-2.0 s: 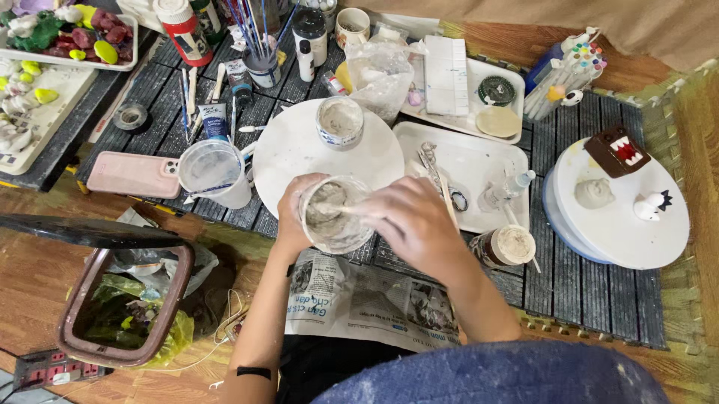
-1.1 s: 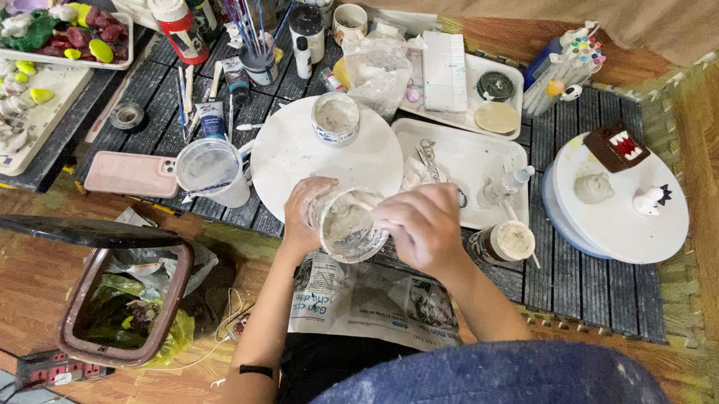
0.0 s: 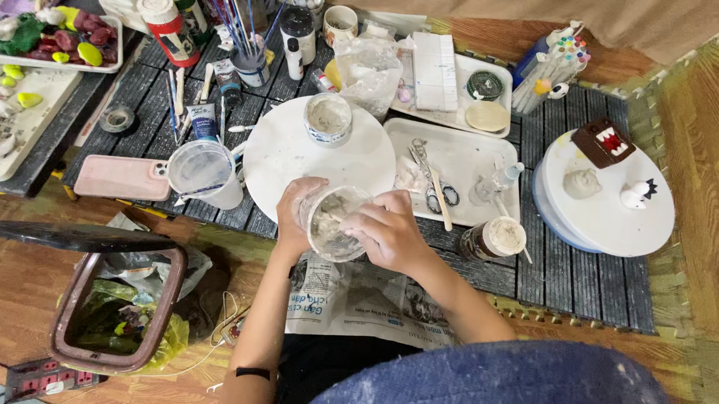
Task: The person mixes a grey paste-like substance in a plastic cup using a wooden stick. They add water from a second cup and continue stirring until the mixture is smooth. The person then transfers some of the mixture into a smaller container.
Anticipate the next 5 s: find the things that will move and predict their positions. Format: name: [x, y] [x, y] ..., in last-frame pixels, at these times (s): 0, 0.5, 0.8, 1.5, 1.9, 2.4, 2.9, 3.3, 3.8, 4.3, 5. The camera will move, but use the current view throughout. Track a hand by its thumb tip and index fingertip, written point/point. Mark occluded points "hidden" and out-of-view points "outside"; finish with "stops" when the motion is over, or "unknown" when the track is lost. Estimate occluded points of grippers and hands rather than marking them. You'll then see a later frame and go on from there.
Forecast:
clear plastic cup of grey paste: [338, 222] [343, 226] [347, 225] [350, 222] [350, 222] [342, 219] [351, 225] [350, 220] [348, 226] [353, 231] [355, 234]
wooden stirring stick: [340, 219] [371, 215] [346, 231] [362, 217] [362, 211] [366, 221] [358, 229] [358, 223] [354, 230] [350, 237] [370, 235]
left hand: [345, 220]/[322, 186] [345, 222]/[323, 188] [350, 219]/[328, 186] [355, 225]/[335, 187] [353, 224]/[334, 188] [349, 223]/[332, 186] [352, 224]/[334, 189] [353, 223]/[335, 188] [353, 224]/[336, 193] [352, 228]/[336, 196] [355, 229]/[340, 196]
right hand: [353, 231]/[348, 229] [382, 216]/[382, 218] [359, 241]/[355, 234] [383, 218]/[382, 220] [367, 222]/[360, 212] [363, 228]/[366, 219] [368, 234]/[360, 228] [360, 227]/[356, 219] [355, 229]/[347, 224] [358, 252]/[350, 251] [392, 240]/[388, 248]

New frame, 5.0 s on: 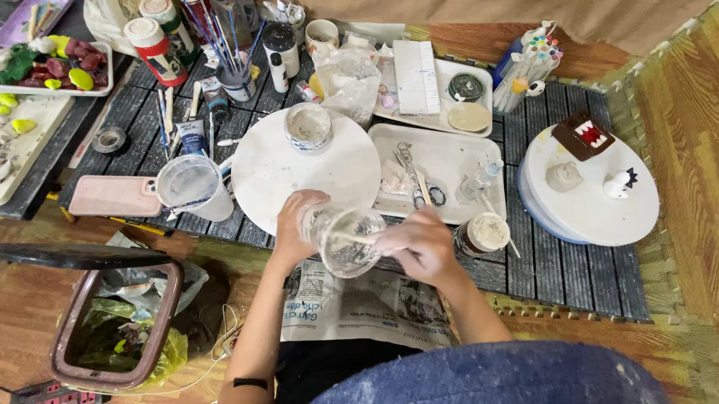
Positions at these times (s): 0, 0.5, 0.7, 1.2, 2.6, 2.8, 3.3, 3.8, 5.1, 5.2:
clear plastic cup of grey paste: [345, 238] [341, 232] [338, 233] [345, 242] [345, 233] [346, 238] [340, 229] [331, 233] stops
wooden stirring stick: [357, 238] [341, 239] [340, 240] [368, 234] [356, 228] [368, 212] [354, 222] [333, 228] [332, 239] [332, 240]
left hand: [345, 233]/[328, 201] [336, 225]/[319, 197] [333, 224]/[319, 197] [344, 232]/[327, 205] [340, 233]/[320, 197] [339, 234]/[320, 199] stops
right hand: [380, 241]/[375, 249] [360, 262]/[351, 257] [355, 267]/[348, 261] [387, 242]/[382, 249] [363, 223]/[361, 224] [377, 216]/[375, 216] [348, 238]/[340, 231] [346, 237]/[337, 237] [343, 244]/[341, 249] [341, 244]/[343, 249]

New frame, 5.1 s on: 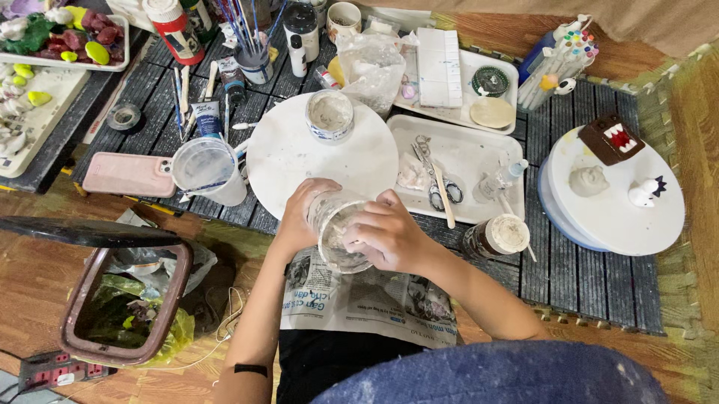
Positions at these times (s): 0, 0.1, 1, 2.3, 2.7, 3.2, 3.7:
clear plastic cup of grey paste: [343, 230] [342, 230] [353, 227] [356, 198] [315, 183] [266, 122] [266, 117]
wooden stirring stick: [344, 232] [344, 234] [386, 210] [407, 209] [382, 182] [371, 128] [378, 155]
small round jar: [329, 116] [329, 116] [329, 116] [329, 116] [329, 116] [340, 131] [349, 143]
left hand: [346, 224]/[334, 189] [346, 224]/[335, 190] [351, 228]/[336, 189] [345, 225]/[325, 179] [338, 209]/[306, 175] [305, 154]/[254, 132] [350, 199]/[313, 170]
right hand: [355, 238]/[353, 243] [352, 238]/[355, 243] [428, 201]/[416, 209] [426, 221]/[416, 236] [401, 196]/[394, 218] [387, 148]/[376, 159] [392, 168]/[392, 164]

